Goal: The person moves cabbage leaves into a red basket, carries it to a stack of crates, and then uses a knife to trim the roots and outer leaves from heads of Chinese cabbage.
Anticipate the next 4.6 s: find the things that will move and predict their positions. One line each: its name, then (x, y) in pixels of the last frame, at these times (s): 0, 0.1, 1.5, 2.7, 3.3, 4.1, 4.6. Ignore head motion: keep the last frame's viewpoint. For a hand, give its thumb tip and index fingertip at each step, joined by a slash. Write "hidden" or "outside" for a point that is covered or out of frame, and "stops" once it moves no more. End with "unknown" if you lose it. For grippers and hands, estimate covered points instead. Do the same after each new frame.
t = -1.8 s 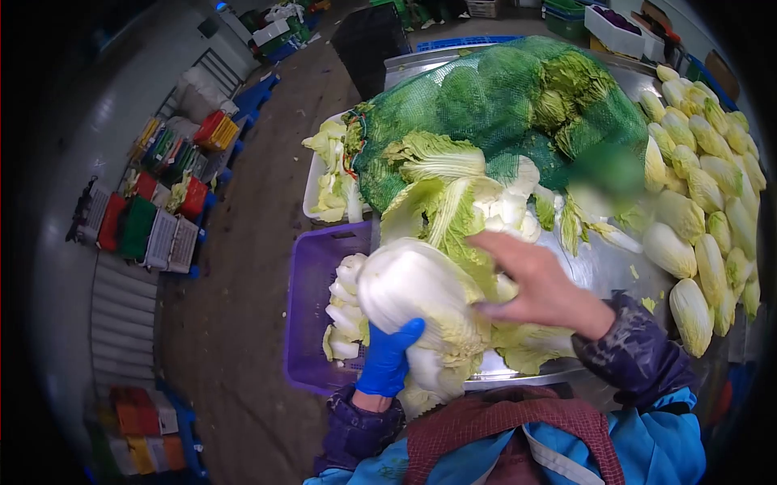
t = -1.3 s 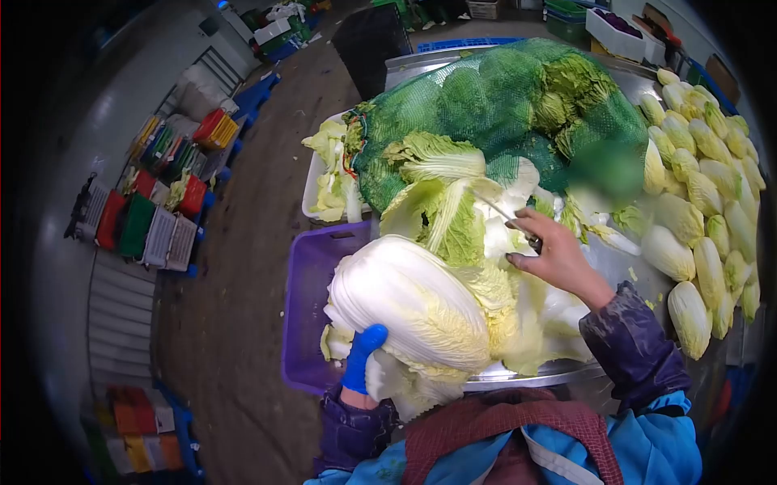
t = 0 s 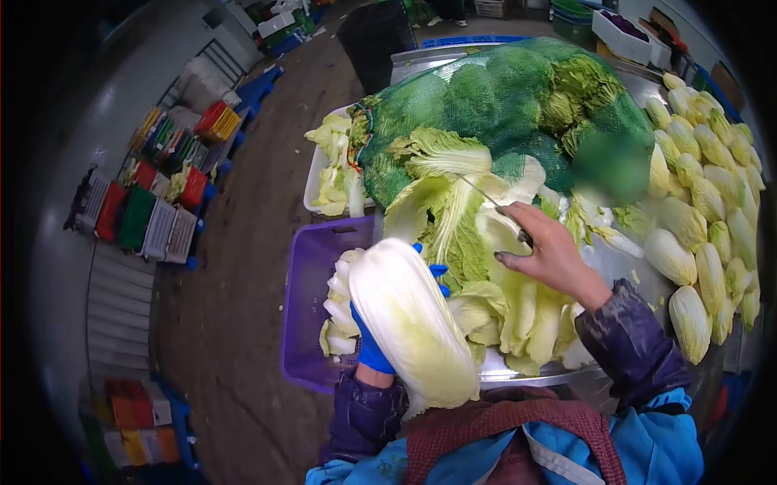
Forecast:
curved knife: (495, 205) (488, 212) (468, 262) (455, 253) (492, 241) (624, 286) (747, 260)
Chinese cabbage head: (413, 323) (407, 318) (436, 297) (407, 324) (427, 343) (564, 249) (721, 243)
heap of loose cabbage leaves: (474, 249) (474, 249) (474, 249) (474, 249) (474, 249) (474, 249) (527, 249)
left hand: (385, 276)/(416, 256) (383, 271)/(413, 249) (420, 290)/(397, 260) (387, 288)/(428, 271) (391, 300)/(455, 289) (532, 239)/(535, 216) (603, 338)/(610, 290)
right hand: (506, 255)/(503, 212) (486, 270)/(489, 222) (479, 308)/(477, 271) (451, 311)/(455, 277) (494, 292)/(479, 248) (608, 293)/(591, 282) (736, 264)/(733, 265)

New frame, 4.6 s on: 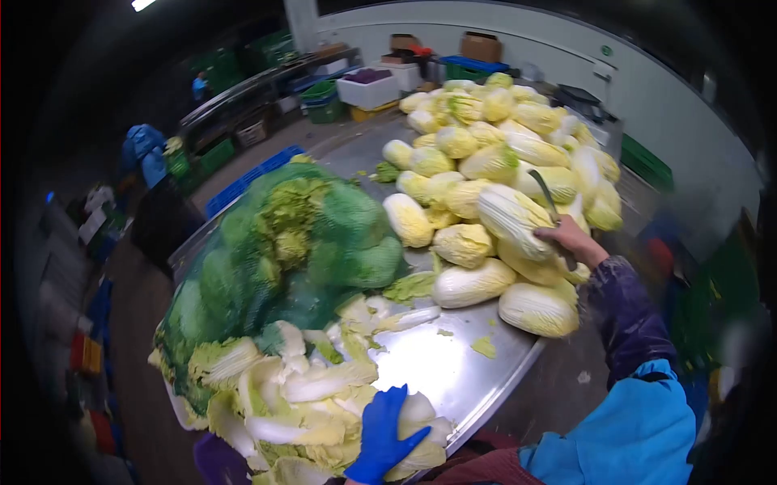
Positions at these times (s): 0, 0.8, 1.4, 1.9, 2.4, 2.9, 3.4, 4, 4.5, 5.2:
curved knife: (552, 212) (371, 407) (251, 483) (300, 329) hidden hidden hidden (254, 376) (290, 396) (338, 419)
Chinese cabbage head: (516, 221) (488, 234) stops
Chinese cabbage head: hidden hidden hidden hidden hidden (228, 307) (234, 303) (258, 377) (297, 465) (311, 451)
heap of loose cabbage leaves: (310, 406) (293, 433) (251, 447) (249, 436) (244, 456) (225, 454) (225, 454) (225, 454) (235, 465) (255, 484)
green mesh sack of cabbages: (277, 255) (277, 255) (277, 255) (277, 255) (268, 288) (261, 281) (271, 278) (260, 297) stops
left hand: (424, 428)/(400, 390) (401, 463)/(385, 436) outside (323, 419)/(311, 396) (251, 446)/(244, 445) (229, 316)/(233, 311) (211, 309)/(222, 292) (239, 399)/(261, 385) (268, 480)/(267, 475) (326, 475)/(278, 448)
right hand: (537, 234)/(539, 232) (329, 419)/(322, 403) outside/(256, 477) (306, 349)/(306, 339) (226, 329)/(231, 329) (216, 292)/(217, 282) (235, 292)/(228, 283) (258, 393)/(253, 356) outside/(302, 463) (350, 429)/(340, 416)

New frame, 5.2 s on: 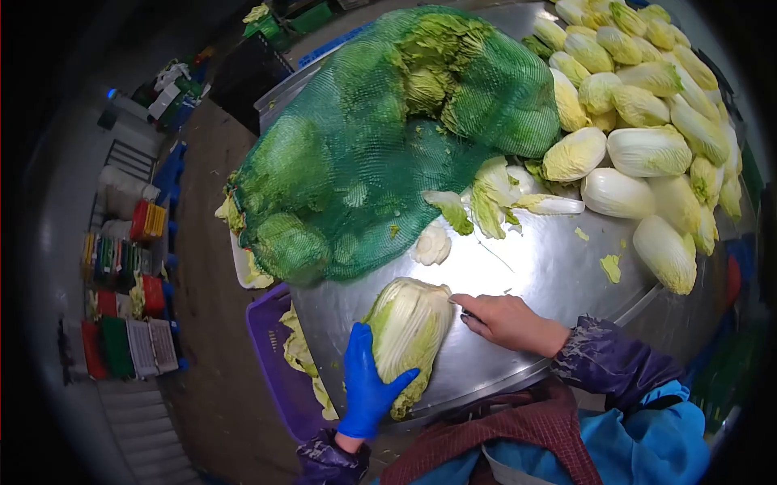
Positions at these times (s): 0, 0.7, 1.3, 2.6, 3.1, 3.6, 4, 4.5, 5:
curved knife: (456, 304) (448, 301) (439, 298) (356, 290) (357, 267) (369, 309) (421, 281) (354, 313) (392, 387)
Chinese cabbage head: (407, 339) (406, 332) (386, 330) (367, 365) (365, 350) (375, 355) (363, 329) (322, 344) (360, 407)
left hand: (414, 372)/(366, 330) (423, 371)/(382, 333) (391, 371)/(339, 343) (346, 371)/(325, 329) (363, 354)/(323, 321) (354, 336)/(338, 319) (325, 329)/(333, 313) (281, 359)/(295, 313) (371, 440)/(339, 361)
right hand: (468, 321)/(460, 301) (468, 308)/(465, 297) (436, 315)/(411, 270) (364, 340)/(372, 314) (363, 310)/(375, 301) (377, 354)/(372, 316) (425, 332)/(429, 299) (366, 384)/(356, 326) (427, 377)/(408, 371)

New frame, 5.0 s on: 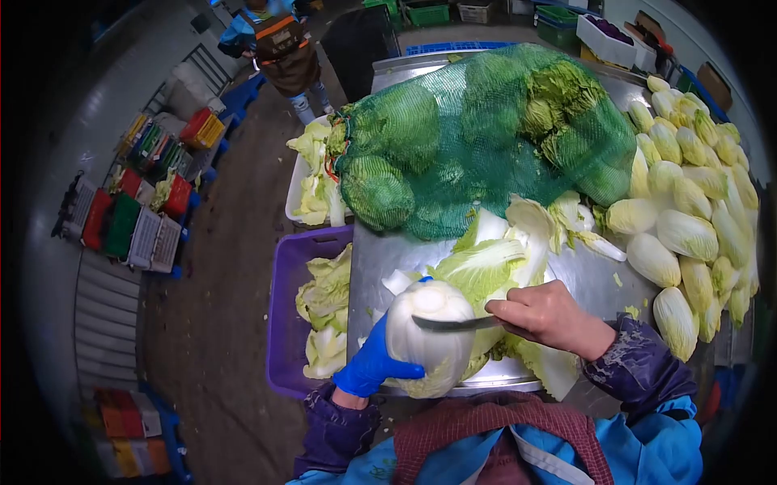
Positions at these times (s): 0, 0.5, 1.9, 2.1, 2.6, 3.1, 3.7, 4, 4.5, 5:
curved knife: (471, 324) (495, 332) (477, 239) (510, 241) (457, 278) (473, 285) (489, 294) (483, 275) (498, 283) (462, 258)
Chinese cabbage head: (430, 337) (458, 376) (427, 303) (397, 310) (420, 312) (440, 340) (441, 350) (449, 331) (435, 337) (403, 321)
left hand: (432, 372)/(421, 290) (461, 423)/(476, 335) (425, 310)/(399, 274) (344, 298)/(386, 274) (400, 313)/(399, 278) (439, 367)/(420, 297) (415, 317)/(440, 315) (429, 319)/(418, 288) (387, 301)/(423, 286) (377, 290)/(402, 270)
right hand: (505, 322)/(496, 309) (523, 325)/(515, 311) (478, 297)/(476, 262) (506, 283)/(506, 258) (460, 333)/(455, 291) (496, 289)/(492, 282) (478, 343)/(480, 317) (471, 337)/(477, 281) (497, 317)/(479, 289) (456, 312)/(453, 276)

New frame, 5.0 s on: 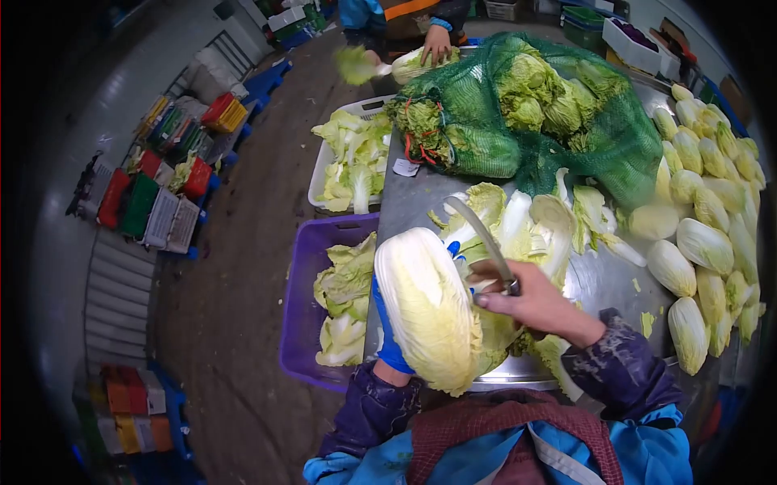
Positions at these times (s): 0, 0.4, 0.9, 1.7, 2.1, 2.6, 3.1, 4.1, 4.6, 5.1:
curved knife: (493, 249) (491, 252) (504, 241) (516, 226) (491, 243) (474, 255) (523, 257) (566, 281) (657, 287) (609, 270)
Chinese cabbage head: (427, 310) (453, 300) (451, 302) (425, 295) (436, 282) (446, 304) (405, 314) (519, 275) (604, 302) (574, 313)
left hand: (404, 277)/(429, 258) (457, 293)/(426, 254) (453, 295)/(432, 258) (382, 279)/(412, 259) (405, 275)/(416, 250) (416, 280)/(434, 269) (361, 276)/(428, 251) (465, 240)/(495, 228) (584, 266)/(584, 263) (584, 318)/(558, 257)
right hand: (485, 302)/(483, 266) (485, 309)/(484, 268) (495, 295)/(492, 256) (502, 281)/(505, 241) (473, 314)/(475, 258) (484, 312)/(477, 265) (521, 283)/(520, 247) (543, 333)/(562, 273) (629, 330)/(636, 297) (599, 317)/(609, 262)

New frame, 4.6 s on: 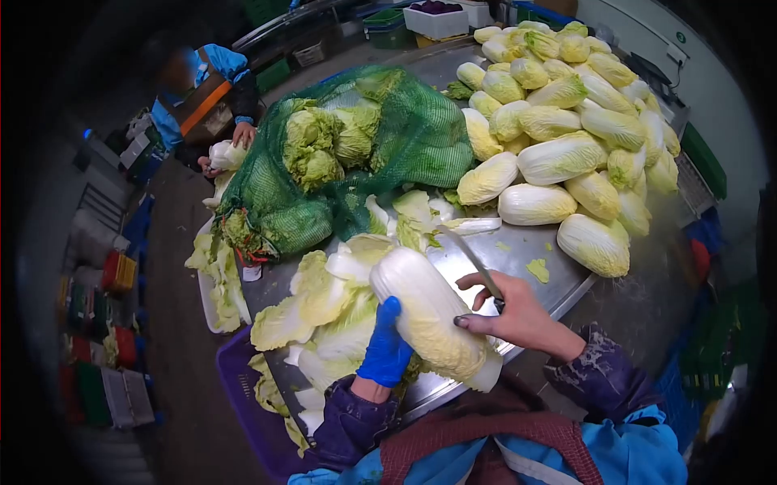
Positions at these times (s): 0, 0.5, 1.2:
curved knife: (477, 266) (407, 287) (363, 316)
Chinese cabbage head: (429, 313) (396, 342) (315, 350)
left hand: (384, 297)/(404, 282) (403, 344)/(363, 300) (255, 348)/(283, 314)
right hand: (463, 327)/(461, 288) (424, 333)/(403, 280) (366, 371)/(361, 325)

